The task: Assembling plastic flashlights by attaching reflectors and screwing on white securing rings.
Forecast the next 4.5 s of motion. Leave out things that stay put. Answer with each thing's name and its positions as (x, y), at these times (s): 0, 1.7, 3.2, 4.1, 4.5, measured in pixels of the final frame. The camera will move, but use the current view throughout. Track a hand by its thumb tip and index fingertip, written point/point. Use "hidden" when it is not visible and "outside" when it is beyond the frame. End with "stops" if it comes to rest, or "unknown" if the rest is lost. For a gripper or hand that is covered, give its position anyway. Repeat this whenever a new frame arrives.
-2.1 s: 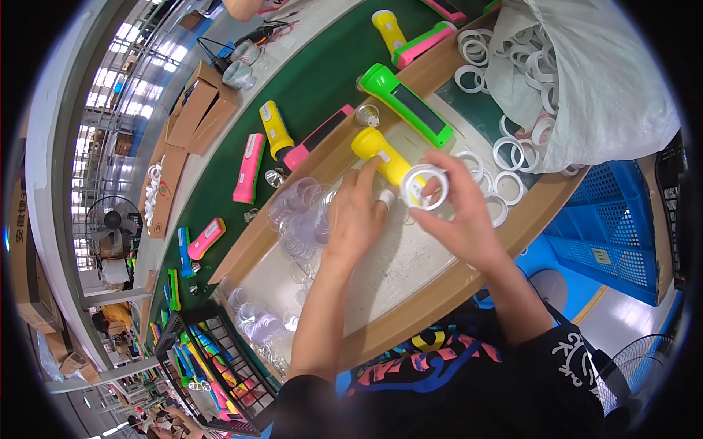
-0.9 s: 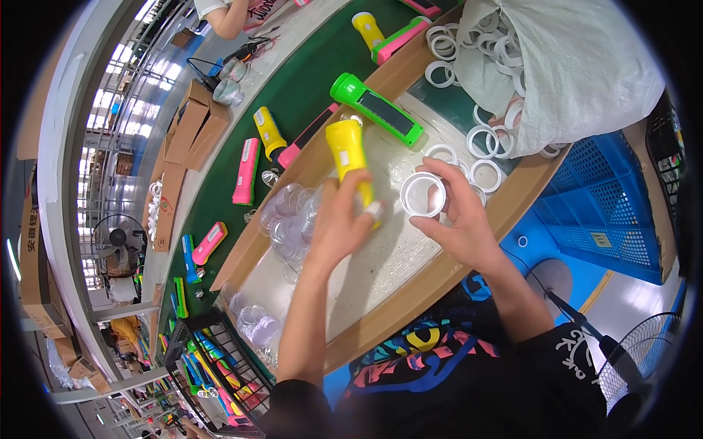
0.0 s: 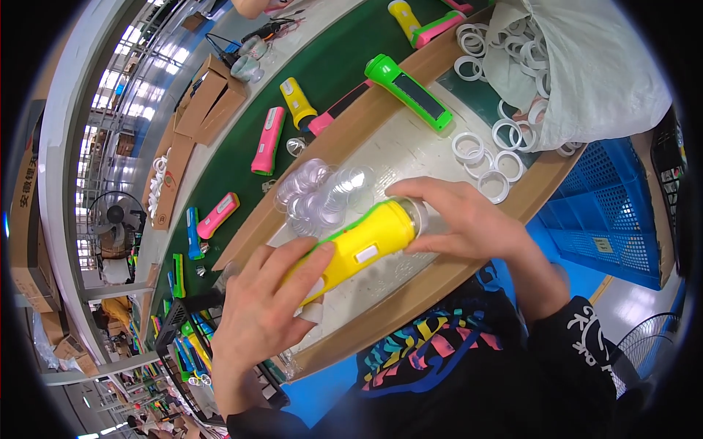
yellow and green flashlight: (351, 250) (412, 221) (396, 213) (361, 42) (361, 42)
white securing ring: (412, 217) (443, 196) (406, 168) (370, 17) (370, 17)
pink and yellow flashlight with panel on pink side: (338, 109) (338, 109) (338, 109) (338, 109) (318, 124)
white securing ring: hidden hidden hidden (401, 171) (412, 158)
left hand: (308, 299)/(322, 245) (375, 274)/(397, 224) (410, 252)/(383, 215) (373, 156)/(376, 149) (362, 82)/(359, 81)
right hand: (413, 250)/(394, 192) (419, 176)/(394, 197) (420, 168)/(423, 150) (427, 149)/(398, 163) (441, 141)/(411, 151)

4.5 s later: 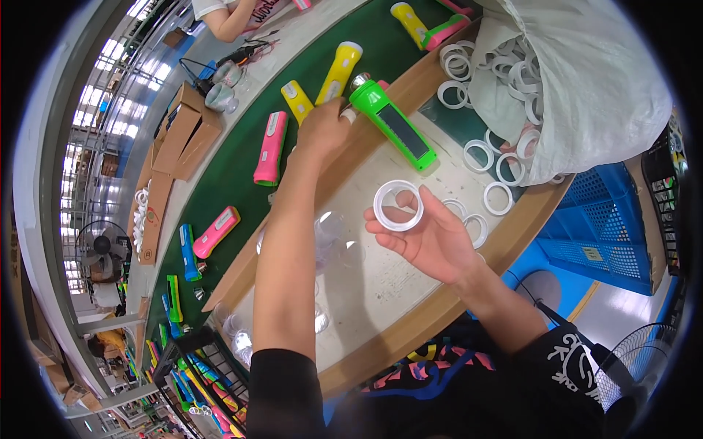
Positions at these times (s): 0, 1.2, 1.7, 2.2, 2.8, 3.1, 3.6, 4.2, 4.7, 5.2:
pink and yellow flashlight with panel on pink side: (300, 182) (236, 251) (270, 247) (344, 291) (366, 355) (360, 283) (369, 298) (368, 281) (355, 382) (370, 284)
white securing ring: (398, 206) (376, 258) (376, 262) (398, 244) (390, 349) (390, 261) (411, 287) (399, 265) (393, 256) (386, 248)
left hand: (343, 113)/(340, 110) (193, 265)/(242, 226) (248, 272)/(280, 227) (376, 307)/(344, 281) (371, 380)/(360, 332) (340, 325)/(340, 280) (332, 319)/(356, 292) (334, 317)/(356, 283) (361, 391)/(374, 359) (371, 321)/(358, 281)
right hand: (427, 186)/(396, 200) (398, 238)/(360, 238) (390, 241)/(359, 239) (407, 224)/(367, 224) (411, 365)/(352, 324) (384, 248)/(366, 241) (379, 247)/(363, 258) (373, 236)/(358, 244) (391, 415)/(367, 401) (383, 221)/(357, 233)

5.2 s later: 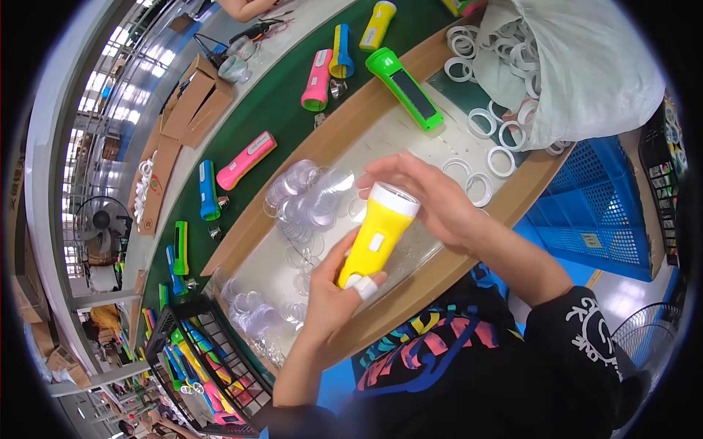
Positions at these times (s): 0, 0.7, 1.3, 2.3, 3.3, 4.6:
pink and yellow flashlight with panel on pink side: (377, 238) (401, 261) (383, 234) (393, 240) (389, 266) (332, 176)
white securing ring: (394, 199) (417, 223) (387, 172) (401, 194) (383, 216) (342, 141)
left hand: (378, 274)/(365, 233) (418, 288)/(394, 257) (358, 253)/(404, 243) (408, 279)/(395, 251) (426, 306)/(418, 277) (343, 215)/(318, 172)
right hand: (393, 165)/(366, 181) (418, 221)/(420, 210) (413, 170)/(381, 163) (397, 188)/(401, 185) (382, 206)/(377, 197) (417, 162)/(416, 147)

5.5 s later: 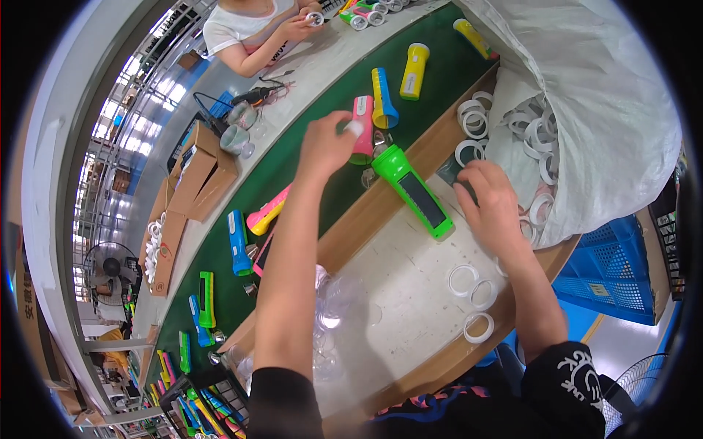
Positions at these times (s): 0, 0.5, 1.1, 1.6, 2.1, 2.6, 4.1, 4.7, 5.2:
blue and yellow flashlight: (382, 99) (364, 121) (394, 338) (394, 338) (394, 338) (394, 338) (323, 415) outside (385, 355)
pink and green flashlight: (361, 130) (329, 152) (410, 240) (397, 258) stops
white securing ring: hidden hidden hidden hidden (375, 304) (356, 327) (391, 336) (435, 433) (420, 313)
left hand: (362, 122)/(348, 119) (352, 140)/(344, 143) (391, 283)/(410, 272) (362, 304)/(367, 277) (337, 336)/(347, 315) (316, 329)/(320, 319) (301, 429)/(296, 383) outside/(359, 414) (357, 384)/(375, 360)
right hand: (464, 187)/(468, 176) (464, 187)/(472, 163) (523, 104)/(527, 95) (512, 137)/(515, 131) (376, 321)/(383, 310) (362, 342)/(343, 306) (398, 358)/(388, 324) outside/(383, 424) (398, 292)/(382, 307)

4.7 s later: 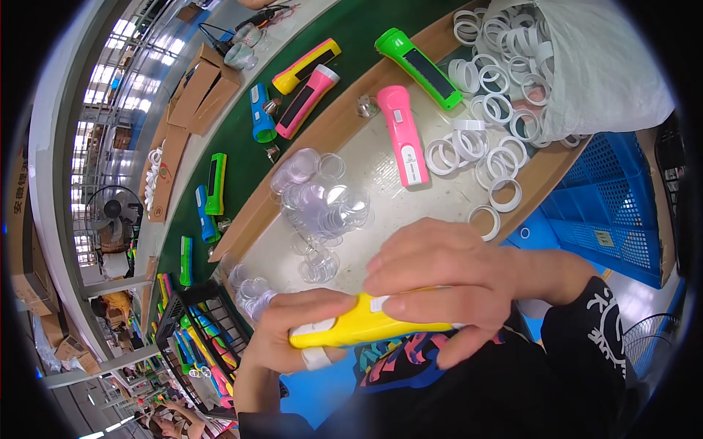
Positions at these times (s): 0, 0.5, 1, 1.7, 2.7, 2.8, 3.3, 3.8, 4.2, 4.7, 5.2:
blue and yellow flashlight: (368, 320) (390, 225) (388, 225) (389, 296) (382, 268) (381, 264) (379, 262) (379, 267) (362, 255) (249, 125) (247, 129)
white securing ring: (458, 313) (425, 192) (420, 184) (410, 232) (408, 214) (408, 211) (407, 210) (412, 211) (386, 195) hidden hidden
left hand: (343, 349)/(356, 300) (356, 277)/(378, 235) (360, 268)/(375, 231) (399, 351)/(425, 299) (419, 305)/(412, 283) (415, 296)/(406, 276) (411, 291)/(387, 265) (408, 301)/(393, 271) (370, 279)/(367, 248) (270, 128)/(257, 109) (352, 71)/(340, 65)
right hand: (422, 344)/(389, 287) (405, 162)/(386, 184) (407, 154)/(392, 180) (424, 244)/(395, 225) (395, 225)/(396, 215) (394, 222)/(397, 212) (380, 219)/(382, 200) (399, 228)/(399, 213) (399, 184)/(387, 180) (455, 182)/(453, 159) (421, 233)/(423, 211)

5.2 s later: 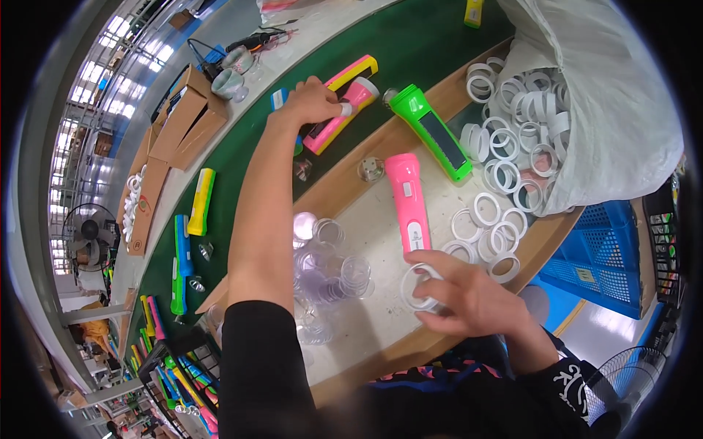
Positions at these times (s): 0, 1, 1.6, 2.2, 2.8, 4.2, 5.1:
pink and yellow flashlight with panel on pink side: (338, 117) (338, 117) (271, 152) (369, 166) stops
white securing ring: (367, 88) (367, 88) (242, 89) (384, 122) (384, 122) (384, 122) hidden
blue and yellow flashlight: (242, 191) (241, 216) stops
pink and yellow flashlight with panel on yellow side: (349, 75) (349, 75) (349, 75) (330, 124) (280, 156) (330, 296) (371, 321)
white securing ring: (422, 288) (386, 245) (377, 246) (367, 257) (370, 250) (415, 279) (410, 295)
left hand: (351, 116)/(338, 105) (329, 192)/(325, 179) (289, 186)/(273, 148) (326, 128)/(318, 115) (279, 176)/(238, 113) (359, 318)/(301, 270) (349, 356)/(364, 323)
right hand: (425, 310)/(428, 291) (382, 270)/(383, 214) (371, 271)/(379, 211) (366, 281)/(367, 226) (365, 277)/(374, 215) (394, 287)/(381, 249) (404, 282)/(378, 281)

